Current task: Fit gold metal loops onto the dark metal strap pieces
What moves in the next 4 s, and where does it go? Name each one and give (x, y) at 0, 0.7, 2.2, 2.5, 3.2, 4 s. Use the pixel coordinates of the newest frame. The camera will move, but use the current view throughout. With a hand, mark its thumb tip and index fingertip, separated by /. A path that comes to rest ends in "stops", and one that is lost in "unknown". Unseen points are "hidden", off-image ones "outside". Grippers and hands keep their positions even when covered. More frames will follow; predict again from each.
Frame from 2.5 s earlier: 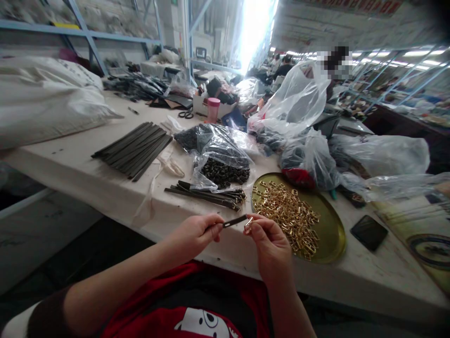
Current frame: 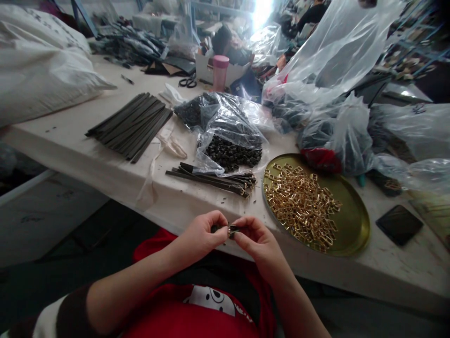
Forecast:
dark strap piece: (226, 229) (231, 231) (228, 234) (228, 240) (234, 243) (223, 208)
left hand: (230, 230)/(227, 234) (228, 233)/(229, 235) (226, 239)/(229, 212) (228, 244)/(235, 219) (235, 243)/(231, 245) (231, 208)/(224, 214)
right hand: (235, 235)/(237, 228) (236, 238)/(238, 233) (236, 234)/(233, 228) (238, 241)/(238, 231) (234, 231)/(233, 226) (269, 170)/(268, 169)

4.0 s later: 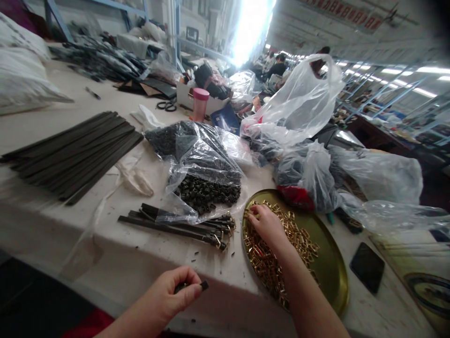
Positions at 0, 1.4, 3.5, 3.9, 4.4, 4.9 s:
dark strap piece: (193, 285) (204, 242) (224, 274) (221, 288) (229, 295) (230, 297)
small black keeper loop: hidden (238, 200) (238, 294) (234, 302) (243, 301) (241, 298)
left hand: (203, 287)/(194, 293) (226, 240)/(218, 246) (230, 282)/(229, 285) (229, 295)/(230, 296) (232, 302)/(238, 301) (232, 301)/(227, 310)
right hand: (249, 213)/(248, 211) (239, 202)/(239, 207) (242, 302)/(232, 297) (240, 313)/(237, 316) (252, 296)/(235, 314) (249, 313)/(248, 283)

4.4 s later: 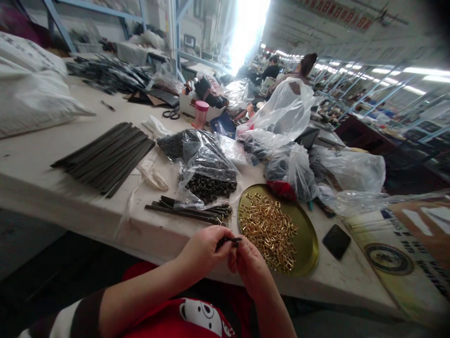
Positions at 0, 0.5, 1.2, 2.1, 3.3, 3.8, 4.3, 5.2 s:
dark strap piece: (228, 240) (228, 242) (232, 244) (226, 245) (222, 249) (221, 248) (224, 255) (226, 263)
gold metal buckle loop: hidden hidden hidden hidden (227, 248) (227, 241) (232, 250) (236, 266)
left hand: (229, 243)/(233, 244) (229, 242)/(227, 250) (232, 245)/(229, 251) (229, 245)/(227, 252) (220, 252)/(216, 256) (225, 250)/(221, 260) (232, 262)/(236, 260) (224, 269)/(226, 271)
right hand: (240, 238)/(231, 249) (239, 247)/(239, 235) (237, 247)/(243, 242) (237, 245)/(236, 236) (232, 256)/(233, 250) (233, 254)/(226, 246) (230, 251)/(225, 237) (227, 267)/(227, 265)

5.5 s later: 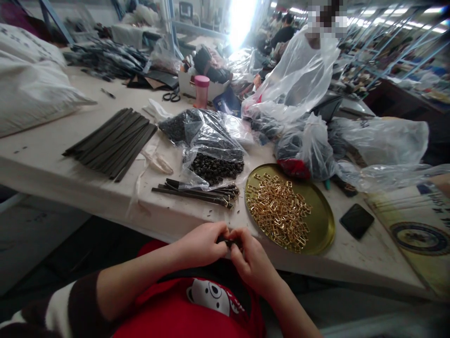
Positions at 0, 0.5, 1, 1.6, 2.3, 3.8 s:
dark strap piece: (228, 242) (229, 235) (233, 240) (234, 251) (229, 253) (240, 213)
left hand: (225, 246)/(227, 245) (227, 239)/(226, 240) (231, 243)/(230, 245) (230, 255)/(231, 256) (229, 262)/(227, 272) (243, 210)/(238, 228)
right hand: (233, 246)/(228, 241) (235, 233)/(235, 235) (235, 242)/(232, 243) (243, 250)/(232, 239) (236, 247)/(226, 242) unknown

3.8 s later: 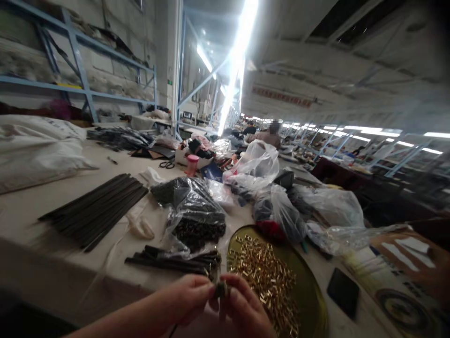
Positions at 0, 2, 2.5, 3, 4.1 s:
dark strap piece: (219, 290) hidden hidden (212, 293) (206, 315)
gold metal buckle loop: (217, 280) hidden hidden (221, 290) (216, 307)

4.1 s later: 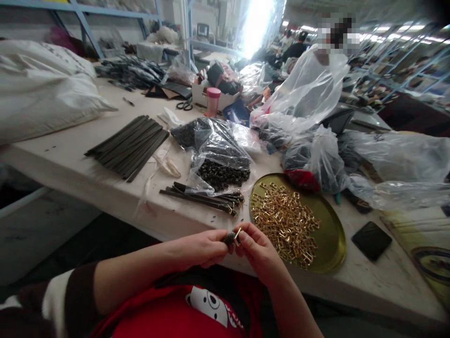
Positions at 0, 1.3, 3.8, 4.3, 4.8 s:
dark strap piece: (229, 239) (219, 214) hidden hidden hidden
left hand: (228, 257)/(234, 259) (219, 206)/(224, 200) (185, 189)/(187, 193) (153, 154)/(150, 151) (143, 145)/(143, 147)
right hand: (239, 238)/(233, 238) (232, 217)/(240, 205) unknown

